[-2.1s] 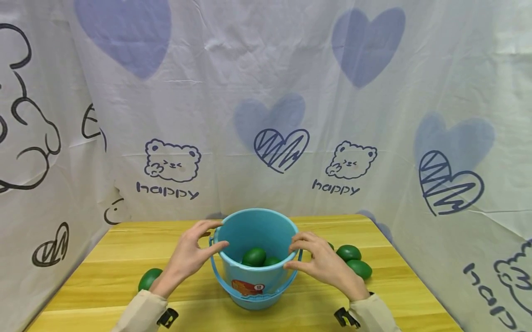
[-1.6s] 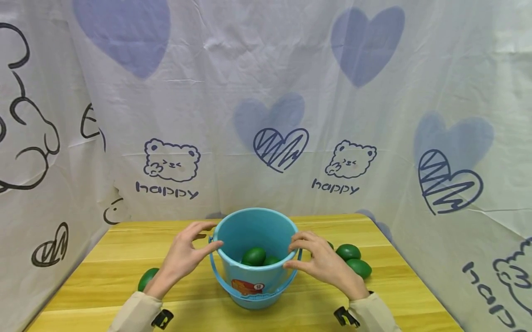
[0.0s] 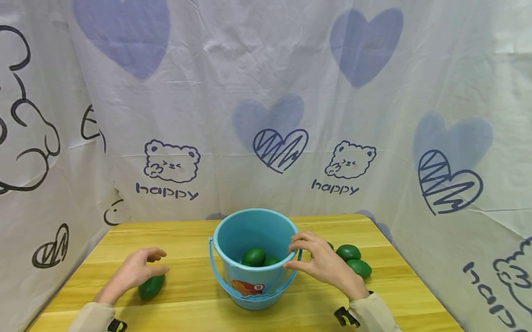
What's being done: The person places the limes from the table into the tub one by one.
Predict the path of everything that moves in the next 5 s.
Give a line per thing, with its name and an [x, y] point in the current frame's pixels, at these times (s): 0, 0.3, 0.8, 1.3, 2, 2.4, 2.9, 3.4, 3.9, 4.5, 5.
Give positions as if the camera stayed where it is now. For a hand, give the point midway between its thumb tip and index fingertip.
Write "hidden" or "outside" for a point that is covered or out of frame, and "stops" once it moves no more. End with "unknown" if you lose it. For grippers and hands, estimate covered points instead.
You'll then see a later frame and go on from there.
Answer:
green lime: [151, 286] [151, 286] [153, 282] [154, 283] [161, 261] [166, 253] [174, 245] [183, 241] [193, 233] [201, 224] [215, 226]
left hand: [173, 257] [169, 265] [167, 272] [167, 274] [174, 254] [181, 246] [187, 236] [197, 230] [206, 224] [212, 216] [223, 218]

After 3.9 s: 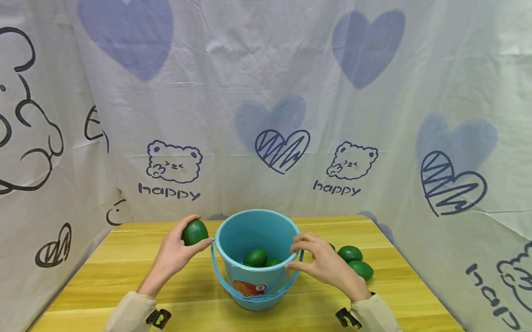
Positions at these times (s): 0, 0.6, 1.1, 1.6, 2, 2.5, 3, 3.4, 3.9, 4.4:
green lime: [194, 233] [203, 224] [217, 227] [229, 232] [230, 232] [242, 251] stops
left hand: [208, 224] [214, 216] [225, 219] [238, 225] [240, 225] [240, 226] [237, 227] [239, 239] [240, 260] [241, 260]
right hand: [284, 257] [284, 257] [284, 257] [284, 257] [284, 257] [284, 257] [284, 256] [295, 240] [320, 234] [339, 239]

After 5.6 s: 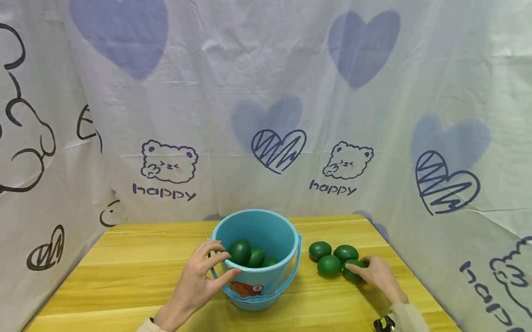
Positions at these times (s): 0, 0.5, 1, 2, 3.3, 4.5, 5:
green lime: [355, 270] [357, 272] [365, 265] [343, 246] [301, 223] [261, 255] [261, 255]
right hand: [346, 262] [348, 262] [353, 257] [330, 238] [291, 217] [269, 221] [281, 220]

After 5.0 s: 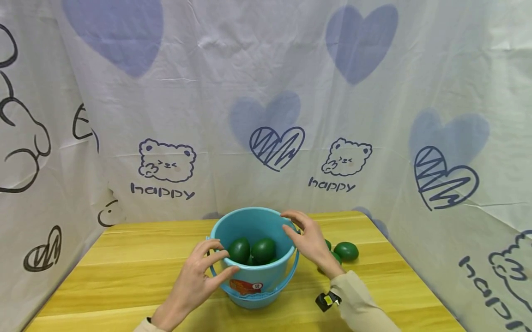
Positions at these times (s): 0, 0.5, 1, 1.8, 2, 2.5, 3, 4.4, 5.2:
green lime: [332, 262] [332, 262] [332, 262] [328, 263] [328, 263] [328, 267] [328, 269] [321, 241] [310, 221]
right hand: [280, 217] [300, 223] [315, 230] [321, 246] [320, 249] [319, 254] [319, 257] [308, 234] [299, 214]

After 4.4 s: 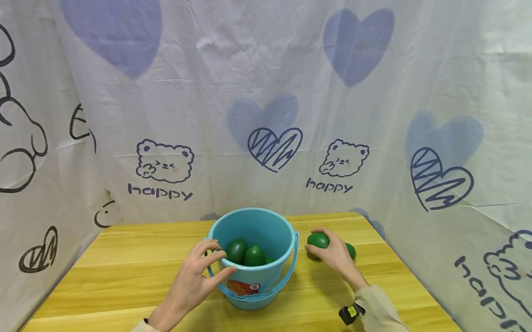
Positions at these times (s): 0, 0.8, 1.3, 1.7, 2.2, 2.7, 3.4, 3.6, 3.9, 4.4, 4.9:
green lime: [318, 242] [308, 221] [293, 218] [279, 219] [267, 249] stops
right hand: [305, 234] [297, 215] [283, 211] [270, 214] [266, 213] [272, 214] [301, 221] [307, 225] [316, 228] [333, 233] [335, 240]

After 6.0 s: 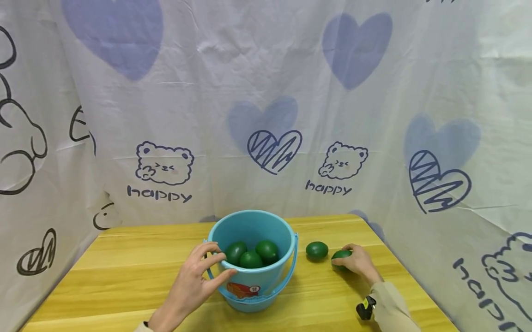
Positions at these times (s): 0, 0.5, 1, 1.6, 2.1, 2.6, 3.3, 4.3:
green lime: [342, 258] [343, 245] [336, 240] [324, 232] [314, 224] [301, 219] [281, 219] [272, 219]
right hand: [333, 251] [331, 239] [323, 233] [312, 225] [304, 218] [291, 213] [271, 214] [269, 214]

